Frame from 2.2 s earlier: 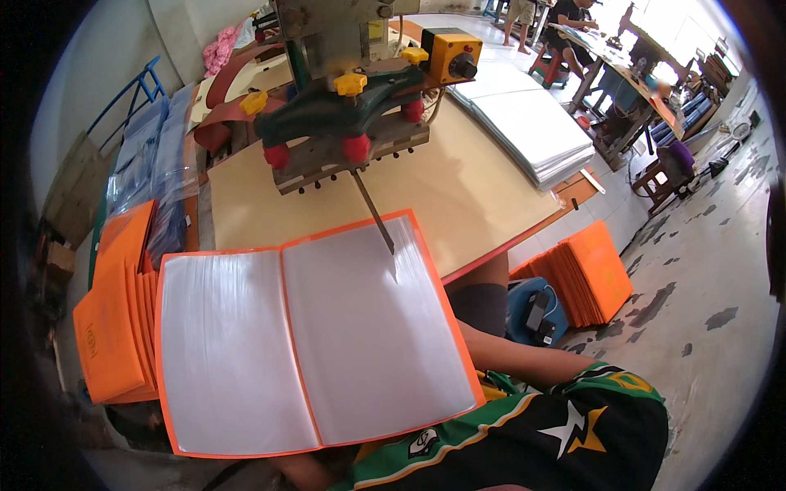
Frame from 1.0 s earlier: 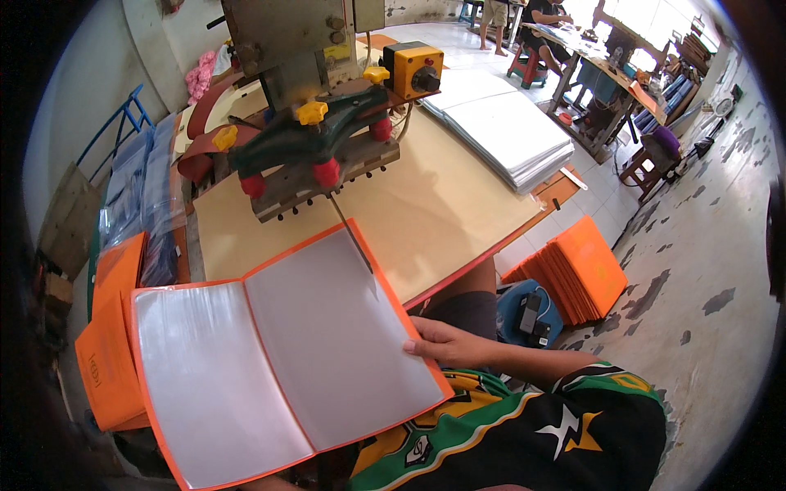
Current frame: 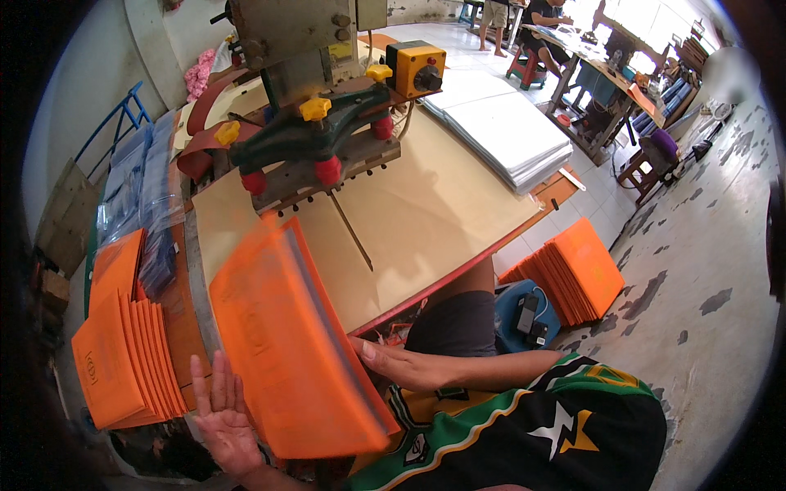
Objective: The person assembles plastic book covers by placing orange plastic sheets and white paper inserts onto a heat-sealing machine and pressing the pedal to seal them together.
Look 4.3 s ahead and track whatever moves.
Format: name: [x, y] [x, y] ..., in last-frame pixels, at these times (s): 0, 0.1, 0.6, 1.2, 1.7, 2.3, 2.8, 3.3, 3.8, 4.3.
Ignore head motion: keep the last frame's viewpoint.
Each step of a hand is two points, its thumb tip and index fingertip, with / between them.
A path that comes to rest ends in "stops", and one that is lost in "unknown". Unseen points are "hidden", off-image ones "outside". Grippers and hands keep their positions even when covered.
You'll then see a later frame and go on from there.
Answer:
orange book cover with white inserts: [298, 350] [300, 348] [296, 348] [283, 359] [300, 349] [339, 309] [350, 296] [343, 296] [342, 284] [345, 277]
left hand: [186, 417]/[191, 362] [203, 409]/[203, 359] [227, 405]/[232, 411] [221, 421]/[234, 426] [272, 433]/[269, 408] [369, 417]/[332, 375] [396, 409]/[357, 373] [412, 438]/[403, 371] [450, 471]/[472, 422] [412, 417]/[396, 336]
right hand: [364, 348]/[331, 337] [355, 346]/[337, 336] [358, 375]/[345, 346] [359, 362]/[340, 345] [373, 338]/[351, 346] [383, 326]/[354, 344] [381, 322]/[355, 342] [382, 318]/[346, 335] [381, 321]/[356, 343] [382, 313]/[352, 328]

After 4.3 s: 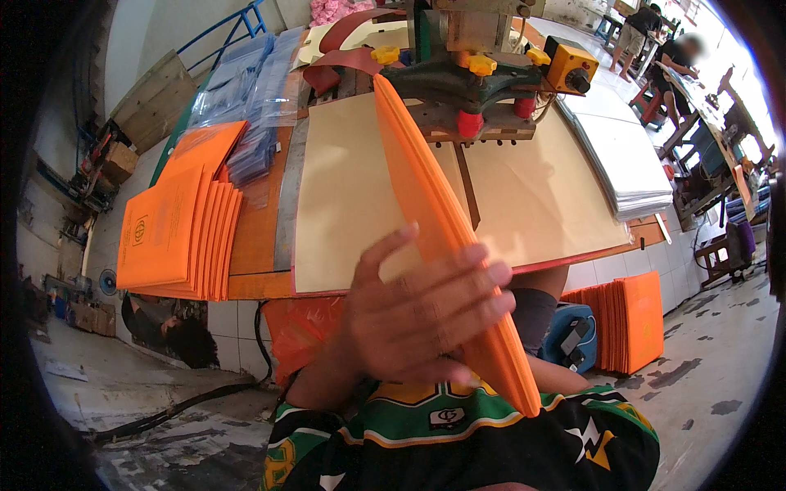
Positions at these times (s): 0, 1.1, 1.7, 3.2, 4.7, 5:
orange book cover with white inserts: [450, 227] [469, 251] [453, 260] [334, 241] [153, 225] [156, 223]
left hand: [485, 376]/[500, 292] [368, 139]/[367, 106] [377, 193]/[355, 158] [248, 303]/[260, 262] [134, 261]/[135, 258] [118, 273]/[113, 276]
right hand: [458, 277]/[424, 281] [478, 284]/[447, 321] [455, 302]/[443, 346] [408, 253]/[397, 214] [451, 312]/[439, 308] [445, 323]/[433, 316]

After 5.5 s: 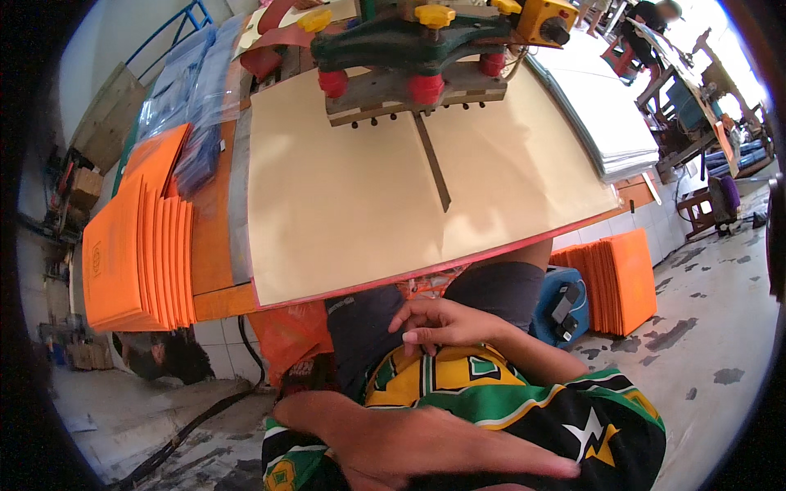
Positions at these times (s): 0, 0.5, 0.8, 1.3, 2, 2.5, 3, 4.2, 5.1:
left hand: outside/[552, 469] outside/[620, 403] outside/[623, 374] outside/[604, 367] outside [434, 420]/[464, 391] [364, 346]/[373, 326] [370, 335]/[382, 319] [365, 335]/[375, 319]
right hand: [407, 337]/[394, 332] [400, 344]/[388, 339] [401, 347]/[390, 342] [398, 347]/[385, 341] [458, 335]/[442, 324] [531, 285]/[521, 287] [597, 240]/[605, 229] [603, 253]/[606, 244] [601, 252]/[613, 247]

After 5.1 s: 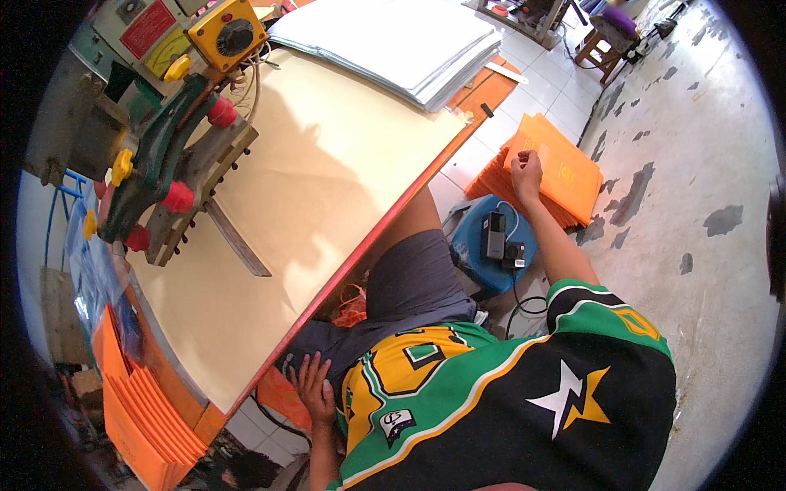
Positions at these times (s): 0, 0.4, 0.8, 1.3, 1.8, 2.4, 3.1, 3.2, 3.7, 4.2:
empty orange book cover: [560, 168] [566, 169] [560, 165] [585, 124] [626, 47] [480, 82] [270, 240] [235, 259] [114, 349] [113, 377]
left hand: [326, 380]/[328, 361] [329, 378]/[329, 358] [333, 376]/[333, 357] [336, 375]/[336, 358] [342, 364]/[336, 346] [390, 326]/[382, 333] [478, 367]/[448, 287] [489, 361]/[453, 269] [445, 319]/[421, 245] [432, 328]/[405, 258]
right hand: [510, 162]/[520, 149] [525, 159]/[513, 165] [540, 158]/[525, 160] [567, 125]/[558, 121] [628, 94]/[621, 85] [608, 109]/[583, 95] [509, 97]/[467, 93] [489, 93]/[439, 88] [390, 144]/[362, 85] [380, 189]/[363, 142]

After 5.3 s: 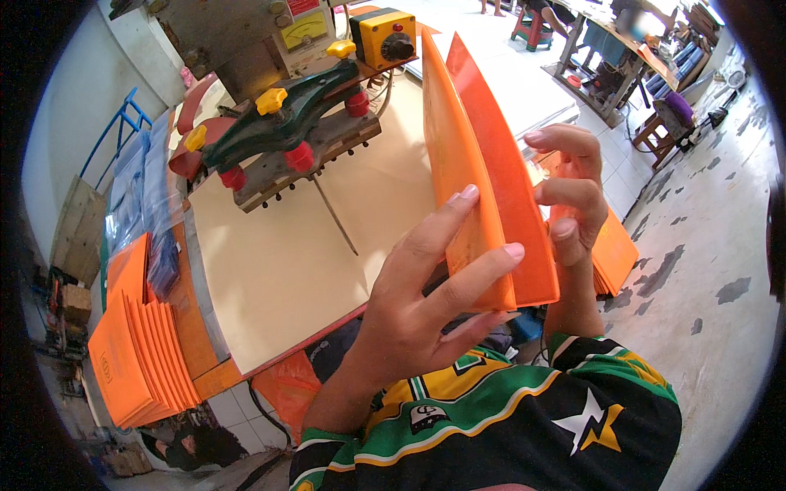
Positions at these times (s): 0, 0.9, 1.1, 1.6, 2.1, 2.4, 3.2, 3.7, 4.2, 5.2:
empty orange book cover: [485, 190] [506, 201] [531, 195] [558, 222] [505, 241] [442, 250] [337, 207] stops
left hand: [509, 315]/[515, 248] [493, 323]/[490, 282] [488, 320]/[479, 269] [456, 297]/[451, 264] [390, 321]/[386, 299] [333, 336]/[330, 316] [232, 268]/[232, 256] stops
right hand: [552, 238]/[533, 194] [622, 199]/[601, 163] [658, 202]/[640, 176] [668, 233]/[653, 208] [646, 190]/[617, 161] [581, 172]/[551, 141] [429, 129]/[427, 114] [433, 129]/[427, 119] stops

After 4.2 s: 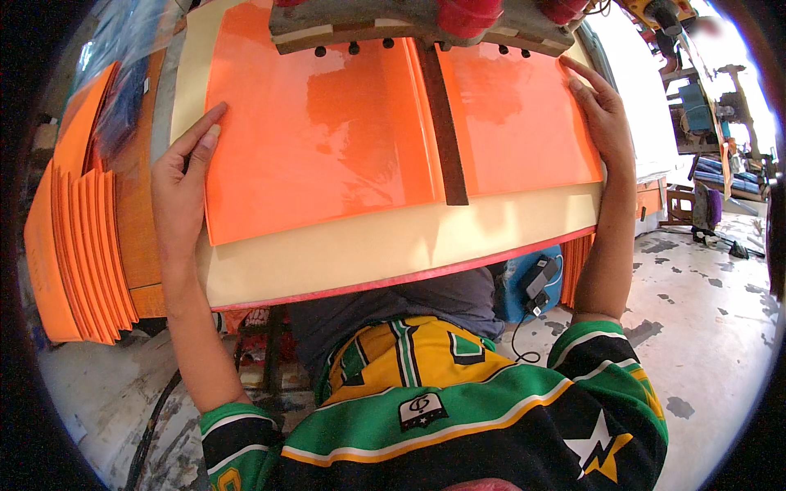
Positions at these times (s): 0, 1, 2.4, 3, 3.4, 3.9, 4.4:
left hand: [214, 130]/[220, 109] [215, 137]/[221, 113] [255, 74]/[245, 59] [254, 69]/[245, 53] stops
right hand: [572, 80]/[564, 65] [574, 86]/[564, 70] [593, 88]/[593, 79] [603, 93]/[603, 85] [607, 99]/[606, 90] [605, 98]/[603, 88] [598, 93]/[595, 83]

